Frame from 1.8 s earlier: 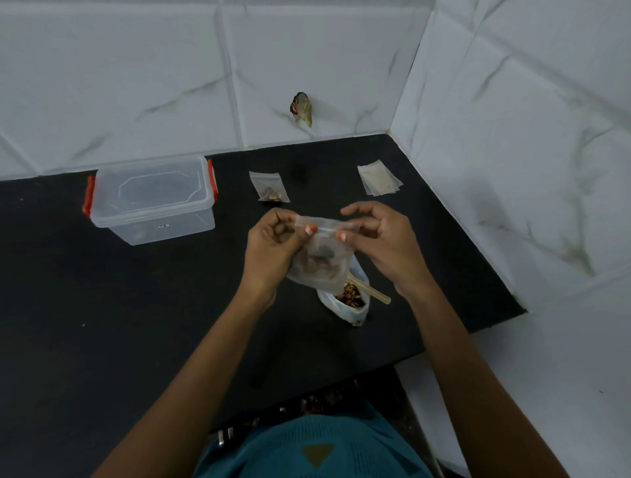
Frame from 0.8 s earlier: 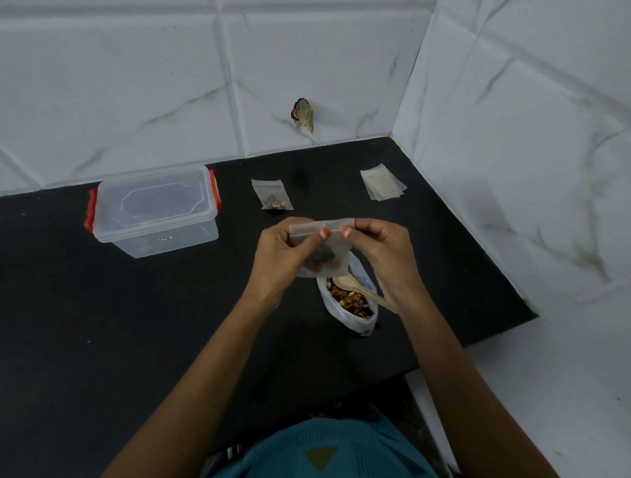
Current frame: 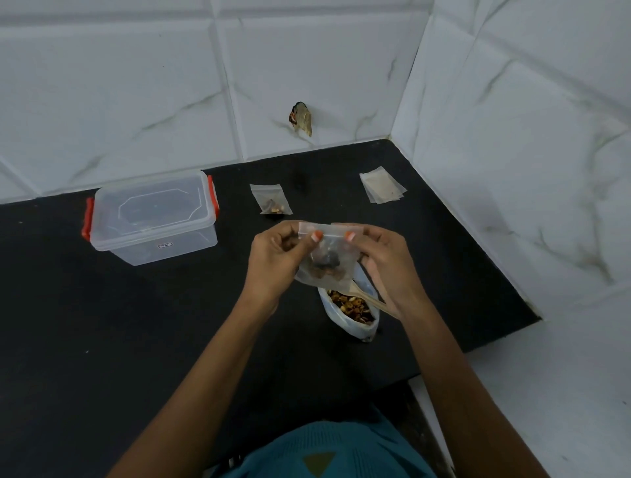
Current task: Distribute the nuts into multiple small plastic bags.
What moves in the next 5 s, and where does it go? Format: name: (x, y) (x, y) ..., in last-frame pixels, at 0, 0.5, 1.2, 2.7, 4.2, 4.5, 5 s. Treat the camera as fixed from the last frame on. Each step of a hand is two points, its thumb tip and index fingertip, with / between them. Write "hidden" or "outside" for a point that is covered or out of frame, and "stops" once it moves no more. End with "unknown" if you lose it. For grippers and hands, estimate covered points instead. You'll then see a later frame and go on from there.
small clear zip bag with nuts: (328, 257) (344, 262) (345, 251) (322, 189) stops
small clear zip bag: (381, 184) (381, 184) (381, 184) (381, 184) (383, 176) (370, 194) (336, 244)
left hand: (316, 234)/(320, 227) (325, 241)/(327, 235) (325, 230)/(325, 224) (321, 186)/(316, 178) (373, 168)/(372, 169) (359, 180)/(361, 176) (326, 225)/(326, 222)
right hand: (340, 239)/(333, 228) (347, 245)/(345, 237) (356, 230)/(351, 223) (345, 181)/(345, 175) (394, 175)/(394, 175) (381, 196)/(380, 193) (351, 236)/(355, 229)

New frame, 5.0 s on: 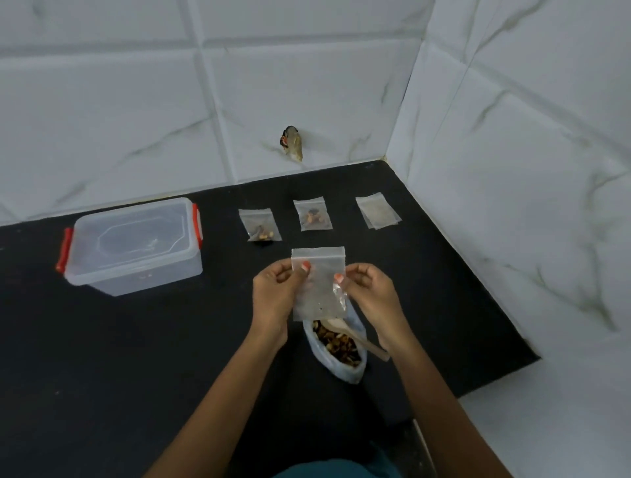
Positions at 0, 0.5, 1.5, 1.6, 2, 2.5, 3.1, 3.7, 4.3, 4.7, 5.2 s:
small clear zip bag: (318, 284) (286, 334) (290, 323) (289, 335) (292, 329) (289, 322) (284, 329) (296, 345) (305, 356) (312, 369) (312, 366)
left hand: (308, 264)/(309, 260) (282, 307)/(277, 282) (282, 327)/(282, 323) (279, 329)/(276, 326) (281, 320)/(278, 308) (316, 337)/(296, 285) (311, 338)/(285, 287) (317, 358)/(302, 319) (326, 371)/(309, 333) (332, 385)/(318, 347) (333, 382)/(323, 346)
right hand: (335, 276)/(339, 267) (297, 315)/(294, 306) (290, 326)/(289, 325) (305, 315)/(303, 314) (313, 305)/(310, 308) (298, 326)/(279, 313) (334, 315)/(318, 311) (366, 342)/(368, 330) (372, 328)/(364, 323) (363, 345)/(358, 340) (383, 347)/(372, 345)

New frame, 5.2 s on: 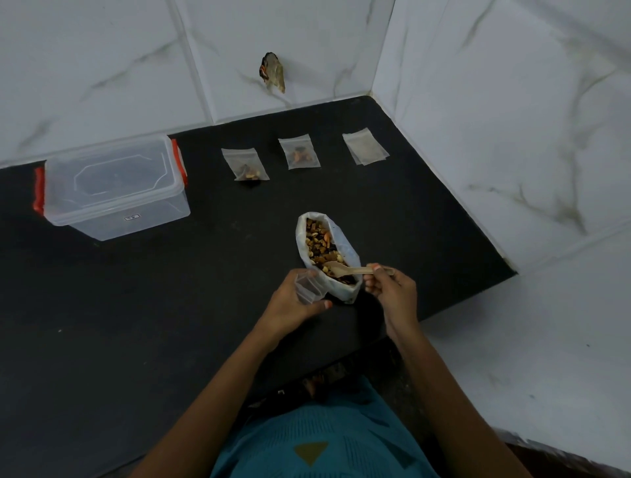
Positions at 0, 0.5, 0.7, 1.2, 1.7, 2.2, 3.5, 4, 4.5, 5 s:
small clear zip bag: (310, 288) (311, 290) (309, 289) (306, 287) (311, 266) (316, 255) (294, 268) (302, 282) stops
small wooden spoon: (354, 270) (352, 272) (354, 271) (363, 267) (362, 248) (330, 255) (361, 255) (344, 269) (340, 266) (354, 261)
left hand: (330, 300)/(319, 270) (330, 302)/(318, 270) (329, 301)/(317, 268) (326, 298)/(311, 266) (334, 279)/(313, 241) (344, 261)/(324, 231) (317, 273)/(296, 244) (322, 284)/(304, 259) stops
right hand: (375, 267)/(365, 267) (366, 268)/(357, 267) (375, 268)/(365, 268) (386, 259)/(376, 261) (389, 243)/(379, 241) (333, 254)/(327, 248) (380, 253)/(372, 248) (356, 266)/(348, 264) (352, 262)/(345, 262) (374, 259)/(366, 260)

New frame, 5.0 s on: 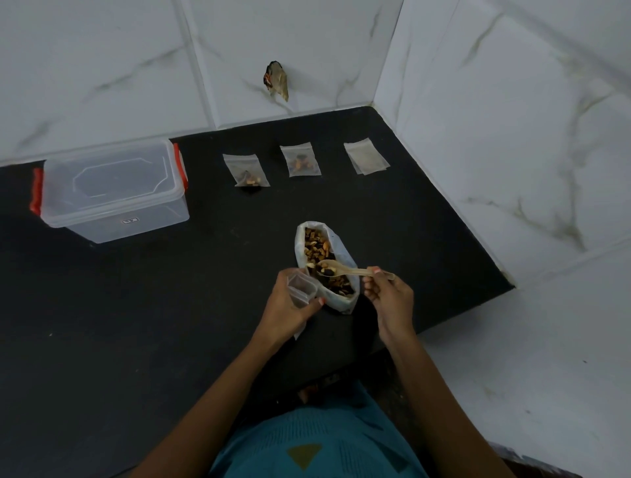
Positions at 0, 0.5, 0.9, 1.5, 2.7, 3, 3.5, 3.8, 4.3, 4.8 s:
small clear zip bag: (303, 291) (301, 275) (305, 261) (305, 263) (306, 262) (297, 260) (292, 276) stops
small wooden spoon: (353, 271) (357, 255) (336, 257) (323, 260) (328, 265) (344, 250) (340, 262) (335, 257) stops
left hand: (323, 298)/(307, 268) (324, 287)/(301, 250) (331, 273)/(305, 238) (334, 271)/(306, 236) (328, 272)/(306, 235) (319, 271)/(300, 237) (312, 285)/(295, 252) (314, 282)/(300, 253) stops
right hand: (373, 270)/(365, 270) (384, 252)/(375, 250) (346, 252)/(340, 246) (335, 271)/(329, 255) (344, 267)/(334, 256) (363, 253)/(359, 246) (351, 264)/(346, 258) (344, 260)/(339, 254) (355, 256)/(346, 255) (355, 253)/(347, 252)

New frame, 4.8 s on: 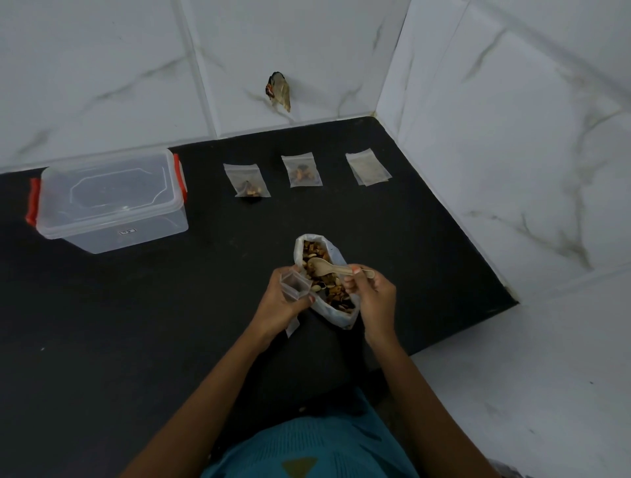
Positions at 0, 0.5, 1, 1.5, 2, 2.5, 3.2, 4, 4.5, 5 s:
small clear zip bag: (295, 288) (293, 288) (293, 288) (293, 289) (292, 289) (288, 286) (293, 261) (300, 265) (300, 265) (294, 269)
small wooden spoon: (338, 269) (339, 268) (329, 266) (333, 268) (337, 270) (347, 268) (329, 257) (318, 273) (334, 263) (361, 269)
left hand: (313, 294)/(301, 265) (311, 295)/(299, 267) (312, 295)/(297, 266) (310, 295)/(296, 266) (311, 296)/(297, 265) (307, 292)/(290, 261) (313, 273)/(294, 239) (324, 277)/(303, 244) (323, 274)/(305, 239) (314, 282)/(299, 247)
right hand: (356, 268)/(348, 267) (356, 268)/(347, 267) (341, 261)/(333, 267) (352, 266)/(343, 266) (356, 270)/(349, 269) (367, 268)/(361, 266) (350, 253)/(342, 252) (329, 277)/(320, 264) (348, 266)/(340, 253) (380, 268)/(376, 264)

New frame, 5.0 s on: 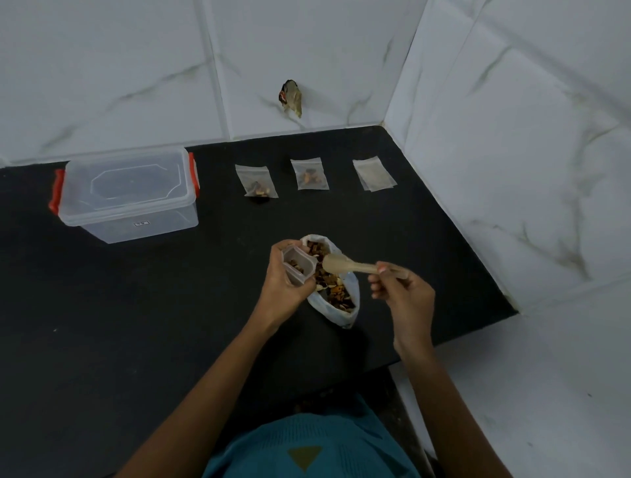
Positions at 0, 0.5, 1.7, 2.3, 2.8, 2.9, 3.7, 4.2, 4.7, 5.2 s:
small clear zip bag: (298, 265) (298, 271) (302, 266) (308, 253) (306, 254) (304, 253) (315, 258) (318, 259) (331, 263) (324, 259)
small wooden spoon: (362, 267) (344, 290) (350, 304) stops
left hand: (316, 279)/(304, 244) (317, 284)/(303, 248) (294, 241)/(290, 236) (296, 233)/(291, 222) (309, 233)/(307, 221) (308, 232)/(307, 220) (306, 234)/(309, 224) (305, 233)/(306, 229) (315, 239)/(322, 230) (301, 231)/(309, 228)
right hand: (380, 267)/(376, 263) (345, 295)/(352, 301) (330, 253)/(329, 247) (330, 237)/(331, 221) (326, 235)/(326, 225) (323, 237)/(322, 226) (318, 238)/(318, 226) (327, 239)/(322, 230) (327, 240)/(328, 236) (337, 236)/(336, 230)

